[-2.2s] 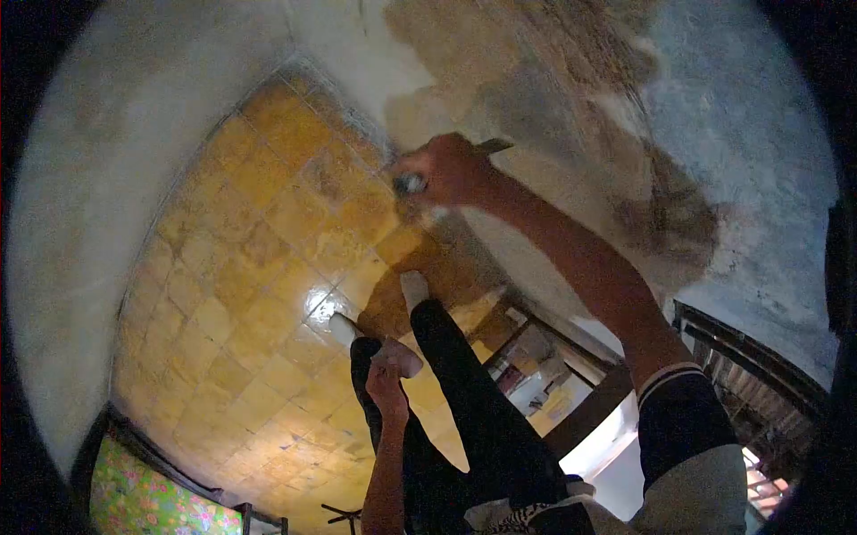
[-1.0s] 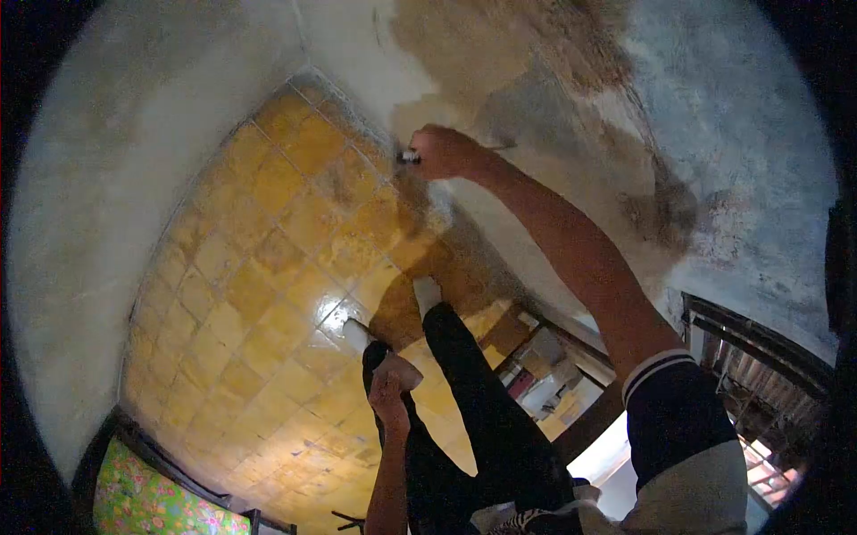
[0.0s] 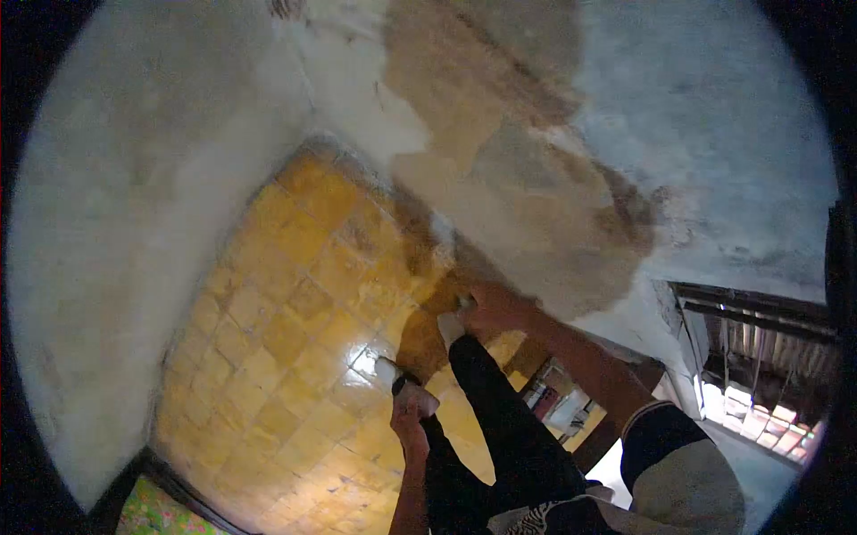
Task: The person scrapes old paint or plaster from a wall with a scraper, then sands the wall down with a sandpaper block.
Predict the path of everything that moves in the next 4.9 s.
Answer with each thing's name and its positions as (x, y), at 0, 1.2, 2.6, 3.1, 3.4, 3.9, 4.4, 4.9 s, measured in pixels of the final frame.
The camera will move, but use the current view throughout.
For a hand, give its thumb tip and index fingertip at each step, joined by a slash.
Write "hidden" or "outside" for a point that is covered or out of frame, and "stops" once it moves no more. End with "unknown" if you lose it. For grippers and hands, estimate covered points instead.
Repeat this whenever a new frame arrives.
metal scraper with dark handle: (475, 304) outside (529, 498) (463, 304) (459, 269) (458, 213) (464, 205) (473, 201)
reddish-brown sandpaper block: (419, 400) (438, 523) (221, 428) (312, 413) (328, 406) (346, 401) stops
left hand: (411, 402)/(410, 396) (433, 534)/(424, 508) (209, 435)/(211, 417) (304, 418)/(305, 409) (323, 408)/(319, 398) (339, 403)/(335, 394) stops
right hand: (460, 315)/(460, 294) outside (501, 498)/(513, 479) (450, 320)/(452, 298) (415, 303)/(417, 272) (436, 229)/(428, 209) (434, 220)/(428, 207) (442, 225)/(439, 208)

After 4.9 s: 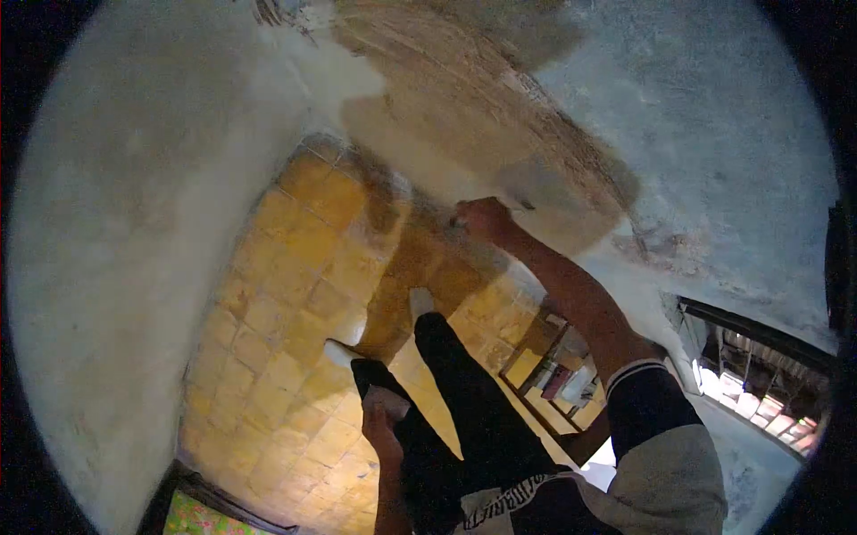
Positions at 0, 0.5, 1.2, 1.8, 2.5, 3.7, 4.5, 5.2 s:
metal scraper with dark handle: (490, 213) (485, 216) (472, 292) (495, 463) (493, 505) (485, 395) (497, 257) (509, 246)
reddish-brown sandpaper block: (387, 404) (386, 405) (361, 431) (328, 492) (358, 532) (286, 395) (358, 233) (359, 173)
left hand: (382, 408)/(381, 405) (381, 408)/(378, 398) (357, 435)/(357, 424) (324, 499)/(328, 481) outside/(353, 526) (284, 398)/(276, 358) (357, 243)/(355, 222) (355, 183)/(359, 165)
right hand: (461, 238)/(457, 220) (452, 247)/(451, 239) (465, 292)/(467, 276) (477, 472)/(498, 457) (492, 514)/(480, 511) (479, 410)/(479, 390) (500, 256)/(498, 252) (508, 253)/(500, 247)

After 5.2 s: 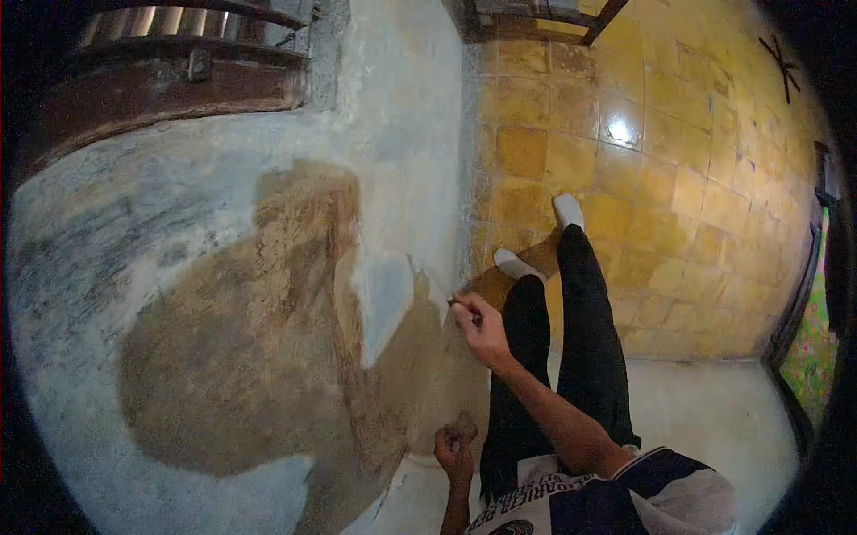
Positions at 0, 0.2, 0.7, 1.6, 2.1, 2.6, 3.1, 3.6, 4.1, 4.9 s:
metal scraper with dark handle: (449, 300) (442, 308) (424, 287) (464, 283) (442, 291) (426, 280) (453, 308) (463, 236) (481, 169) (452, 162)
reddish-brown sandpaper block: (461, 429) (454, 426) (453, 423) (454, 418) (447, 414) (449, 413) (450, 408) (452, 406) (449, 406) (451, 390)
left hand: (467, 432)/(457, 429) (462, 429)/(451, 425) (456, 427)/(446, 423) (457, 422)/(451, 420) (452, 417)/(444, 415) (450, 418)/(441, 414) (450, 409)/(440, 406) (454, 411)/(440, 403) (446, 409)/(438, 408) (449, 396)/(437, 396)
right hand: (455, 308)/(455, 301) (444, 311)/(445, 311) (432, 295)/(435, 292) (470, 305)/(474, 286) (456, 305)/(455, 291) (437, 299)/(438, 287) (461, 319)/(461, 310) (476, 252)/(477, 235) (497, 126)/(499, 145) (484, 122)/(483, 140)

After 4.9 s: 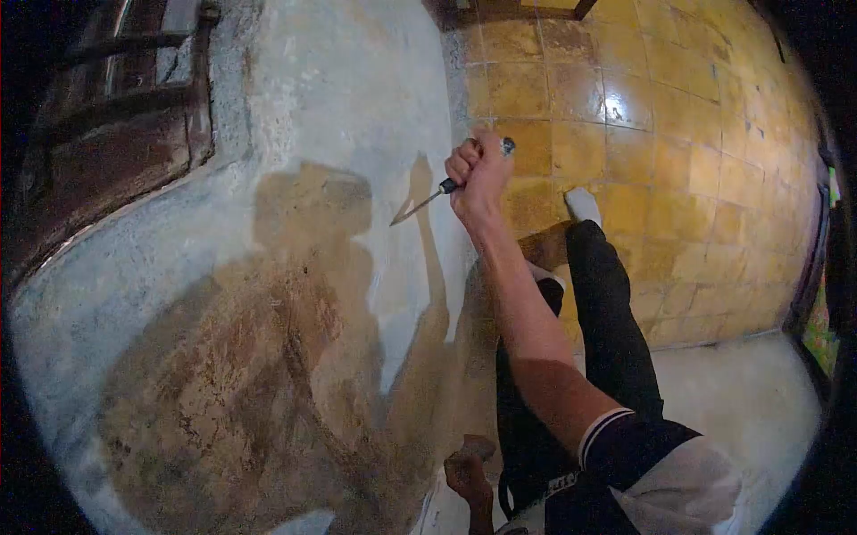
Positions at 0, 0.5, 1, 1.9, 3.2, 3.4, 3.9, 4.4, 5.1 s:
metal scraper with dark handle: (449, 186) (475, 162) (460, 183) (454, 191) (512, 206) (584, 251) (831, 250) hidden hidden
reddish-brown sandpaper block: (478, 448) (487, 444) (500, 440) (497, 439) (536, 442) (562, 471) (644, 494) (663, 496) (675, 423)
left hand: (476, 456)/(463, 456) (485, 451)/(475, 453) (502, 447)/(491, 447) (493, 447)/(482, 447) (539, 447)/(524, 447) (568, 463)/(554, 458) (650, 501)/(615, 497) (655, 511)/(642, 497) (682, 423)/(672, 421)
right hand: (485, 125)/(487, 150) (506, 108)/(506, 127) (486, 124)/(488, 143) (484, 135)/(487, 158) (495, 172)/(501, 182) (578, 235)/(573, 233) unknown

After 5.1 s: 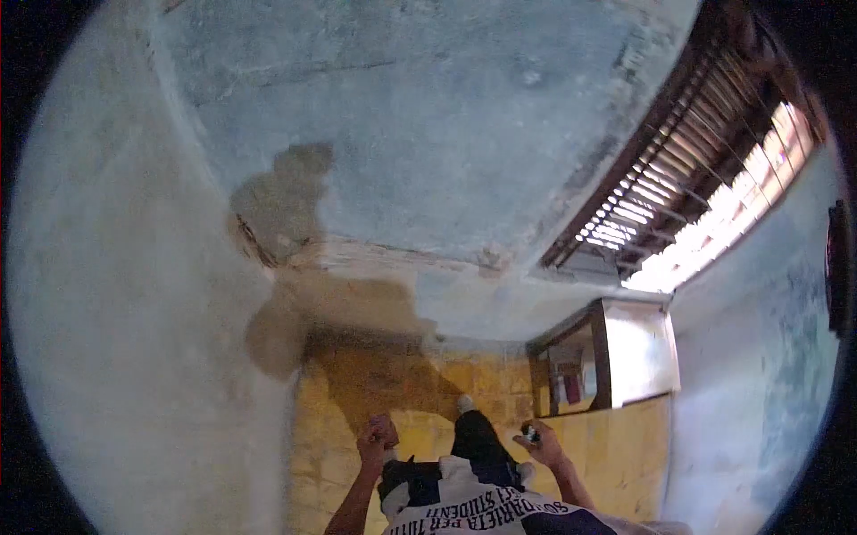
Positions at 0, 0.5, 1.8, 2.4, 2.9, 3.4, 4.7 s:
metal scraper with dark handle: (530, 436) (478, 343) (434, 316) (438, 310) (434, 302) (434, 308) (439, 307)
reddish-brown sandpaper block: (383, 429) (446, 412) (469, 426) (471, 427) (469, 421) (473, 427) (476, 426)
left hand: (384, 434)/(382, 428) (450, 412)/(444, 409) (472, 427)/(466, 425) (474, 426)/(470, 426) (471, 420)/(467, 421) (472, 426)/(473, 425) (478, 425)/(474, 426)
right hand: (518, 438)/(525, 429) (475, 352)/(470, 344) (427, 330)/(420, 328) (437, 328)/(429, 324) stops

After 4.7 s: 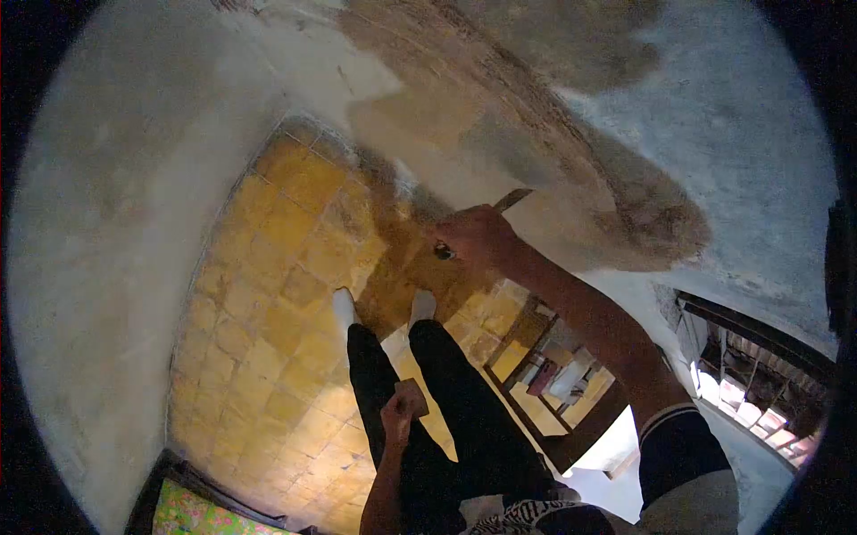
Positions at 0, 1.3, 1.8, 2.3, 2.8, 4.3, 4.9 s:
metal scraper with dark handle: (482, 222) (454, 208) (466, 200) (453, 204) (465, 200) (444, 208) (429, 215)
right hand: (449, 249)/(435, 237) (421, 232)/(406, 218) (436, 213)/(427, 200) (421, 229)/(411, 215) (423, 222)/(417, 208) (415, 232)/(401, 220) (406, 242)/(385, 225)

